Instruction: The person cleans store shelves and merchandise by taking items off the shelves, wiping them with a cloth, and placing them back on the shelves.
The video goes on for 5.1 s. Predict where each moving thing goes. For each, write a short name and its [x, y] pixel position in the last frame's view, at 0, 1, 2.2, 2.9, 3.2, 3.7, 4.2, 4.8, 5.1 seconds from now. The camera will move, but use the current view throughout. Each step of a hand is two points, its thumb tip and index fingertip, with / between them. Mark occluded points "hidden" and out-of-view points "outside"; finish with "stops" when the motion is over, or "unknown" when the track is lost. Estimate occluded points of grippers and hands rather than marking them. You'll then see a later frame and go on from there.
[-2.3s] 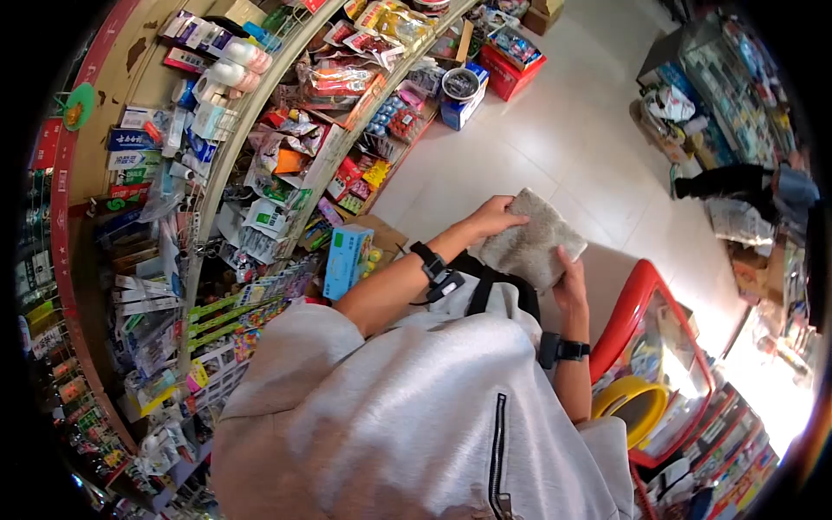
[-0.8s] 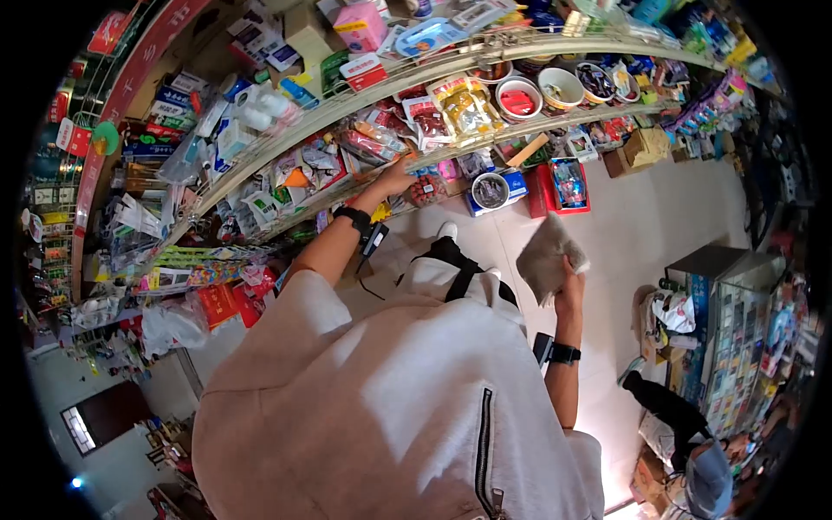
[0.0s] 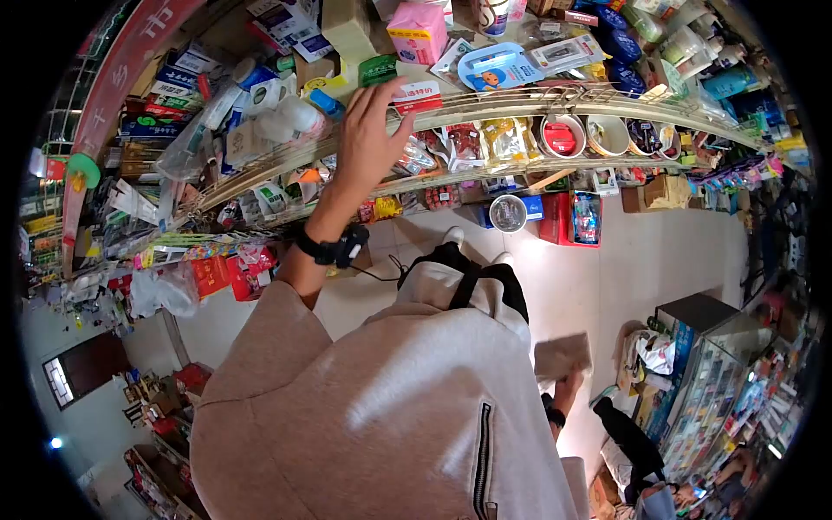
gray-white cleaning cloth: [562, 356] [583, 254] [482, 219] [421, 275] [395, 294] [304, 304] [285, 339] hidden hidden
left hand: [409, 113]/[407, 87] [475, 161]/[468, 152] [445, 190]/[492, 187] [398, 267]/[427, 241] [364, 288]/[387, 261] [277, 308]/[294, 285] [278, 352]/[287, 335] unknown
right hand: [575, 363]/[575, 357] [589, 263]/[587, 249] [527, 214]/[547, 183] [422, 289]/[422, 265] [430, 258]/[438, 255] [285, 204]/[282, 193] [228, 301]/[230, 297] [221, 307]/[218, 308] [212, 265]/[211, 261]

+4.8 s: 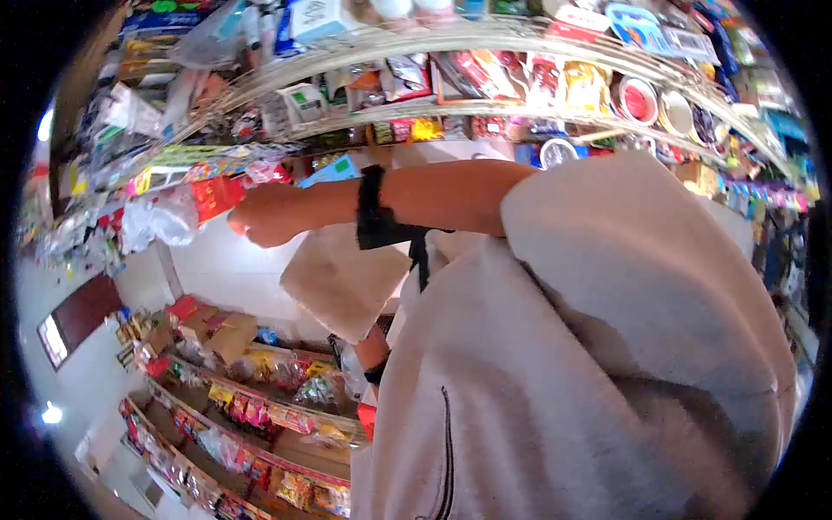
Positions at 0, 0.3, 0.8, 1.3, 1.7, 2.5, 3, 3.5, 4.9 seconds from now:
small white box with round window: outside outside outside outside outside [294, 50] [314, 72] [327, 73] outside
right hand: [255, 234]/[248, 234] [254, 172]/[253, 167] [261, 104]/[264, 96] [280, 22]/[276, 17] outside [272, 96]/[255, 28] [275, 91]/[273, 44] [289, 76]/[286, 44] outside

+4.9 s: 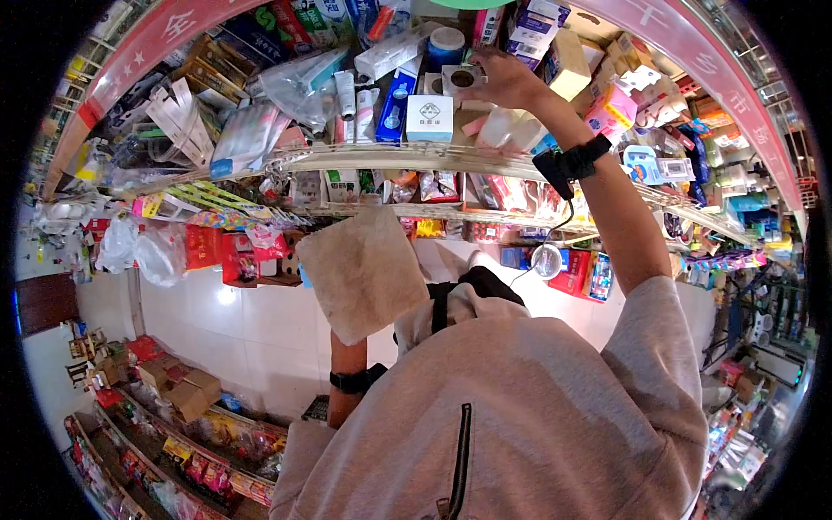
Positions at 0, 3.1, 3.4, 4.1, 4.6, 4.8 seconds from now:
small white box with round window: [464, 79] [543, 95] hidden hidden hidden hidden
small flat reddish box: hidden [687, 143] [687, 143] [685, 140] [677, 120] [689, 128]
right hand: [462, 93]/[476, 61] [702, 254]/[700, 243] [717, 240]/[716, 232] [698, 166]/[695, 156] [690, 147]/[686, 129] [703, 160]/[700, 145]

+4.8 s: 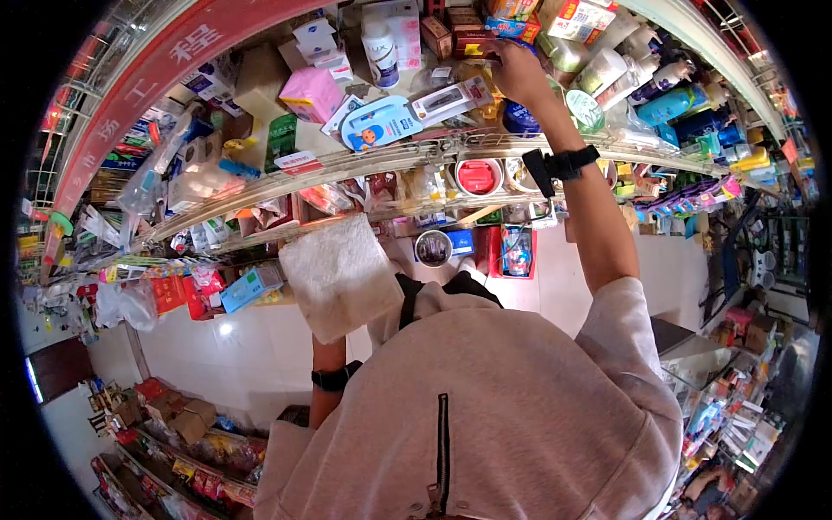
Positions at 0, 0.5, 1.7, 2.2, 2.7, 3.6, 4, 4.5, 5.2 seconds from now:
gray-white cleaning cloth: [341, 277] [346, 277] [427, 275] [409, 309] [362, 350] [357, 345] [365, 352] [370, 345] [367, 339]
orange and yellow package: [514, 8] [514, 8] [514, 8] [514, 8] outside outside outside stops
left hand: [341, 317]/[332, 302] [343, 313]/[337, 301] [430, 264]/[420, 250] [402, 326]/[395, 313] [374, 370]/[369, 361] [373, 365]/[366, 357] [380, 365]/[373, 357] stops
right hand: [494, 65]/[481, 47] [494, 100]/[487, 90] [619, 193]/[618, 179] [569, 155]/[571, 134] [504, 19]/[551, 11] outside [459, 8]/outside [519, 31]/[518, 10] [542, 32]/[549, 10]

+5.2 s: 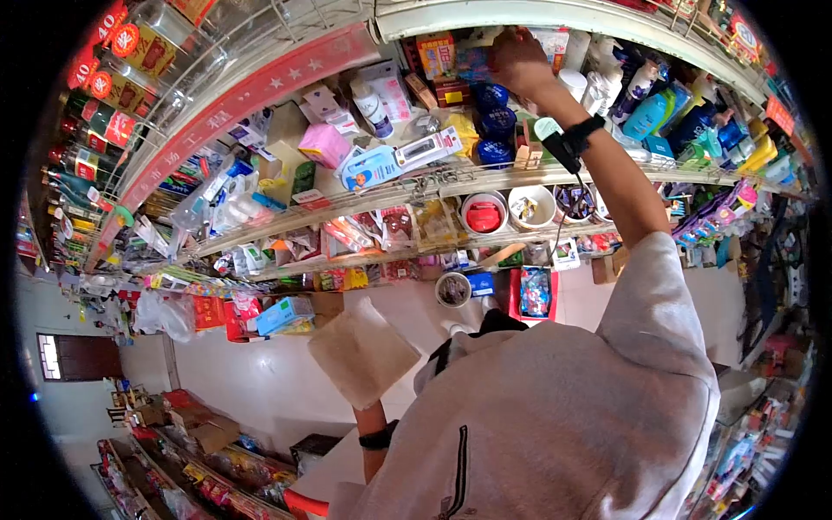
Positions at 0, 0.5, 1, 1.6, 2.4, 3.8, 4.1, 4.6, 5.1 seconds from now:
gray-white cleaning cloth: [363, 352] [380, 292] [403, 284] [405, 307] [408, 286] [403, 313] [403, 309] [393, 322] [395, 314]
green soap pack with blue and red label: [478, 62] [495, 194] [452, 274] [469, 285] [449, 319] [428, 305] [427, 306] [417, 290] [419, 308]
left hand: [373, 371]/[371, 366] [369, 306]/[372, 297] [379, 305]/[403, 293] [395, 305]/[418, 284] [390, 269]/[414, 256] [365, 289]/[392, 270] [382, 283]/[395, 273] [358, 305]/[389, 281] [355, 295]/[374, 277]
right hand: [493, 69]/[496, 48] [499, 225]/[512, 177] [471, 290]/[456, 248] [447, 273]/[464, 238] [454, 283]/[436, 283] [424, 312]/[426, 273] [417, 313]/[423, 276] [415, 314]/[416, 283] [416, 327]/[417, 293]

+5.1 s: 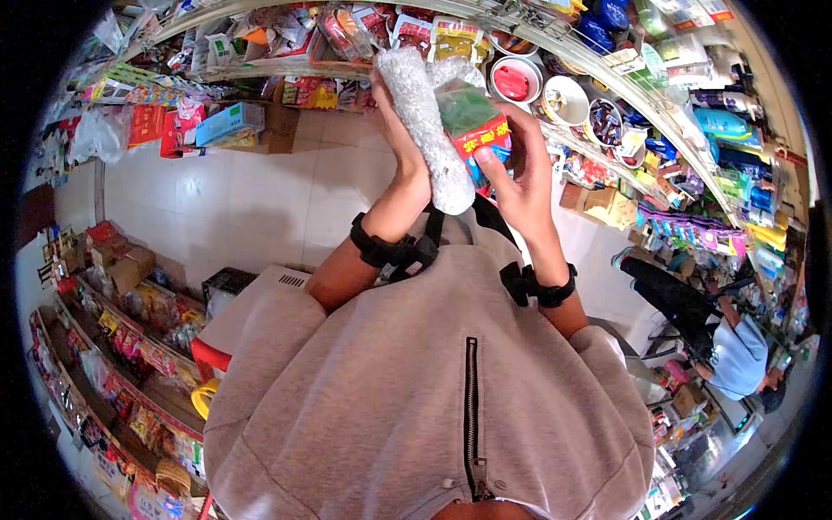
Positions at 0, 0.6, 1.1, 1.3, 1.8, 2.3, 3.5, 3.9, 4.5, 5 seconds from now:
gray-white cleaning cloth: [425, 127] [411, 100] [365, 84] [431, 111] [467, 132] [476, 159] [443, 133] [425, 116] [438, 112] [406, 142]
green soap pack with blue and red label: [476, 130] [502, 145] [483, 149] [477, 144] [498, 190] [499, 183] [503, 130] [515, 125] [513, 108] outside
left hand: [380, 82]/[416, 70] [376, 56]/[391, 60] [316, 50]/[335, 47] [394, 57]/[431, 61] [467, 85]/[489, 98] [485, 103]/[501, 115] [404, 90]/[438, 80] [383, 80]/[411, 66] [419, 60]/[470, 61] [407, 153]/[391, 137]
right hand: [474, 151]/[495, 108] [499, 152]/[520, 105] [477, 154]/[486, 116] [472, 157]/[483, 114] [498, 202]/[502, 159] [483, 203]/[489, 163] [526, 127]/[508, 110] [564, 121]/[524, 99] [543, 107]/[529, 87] outside

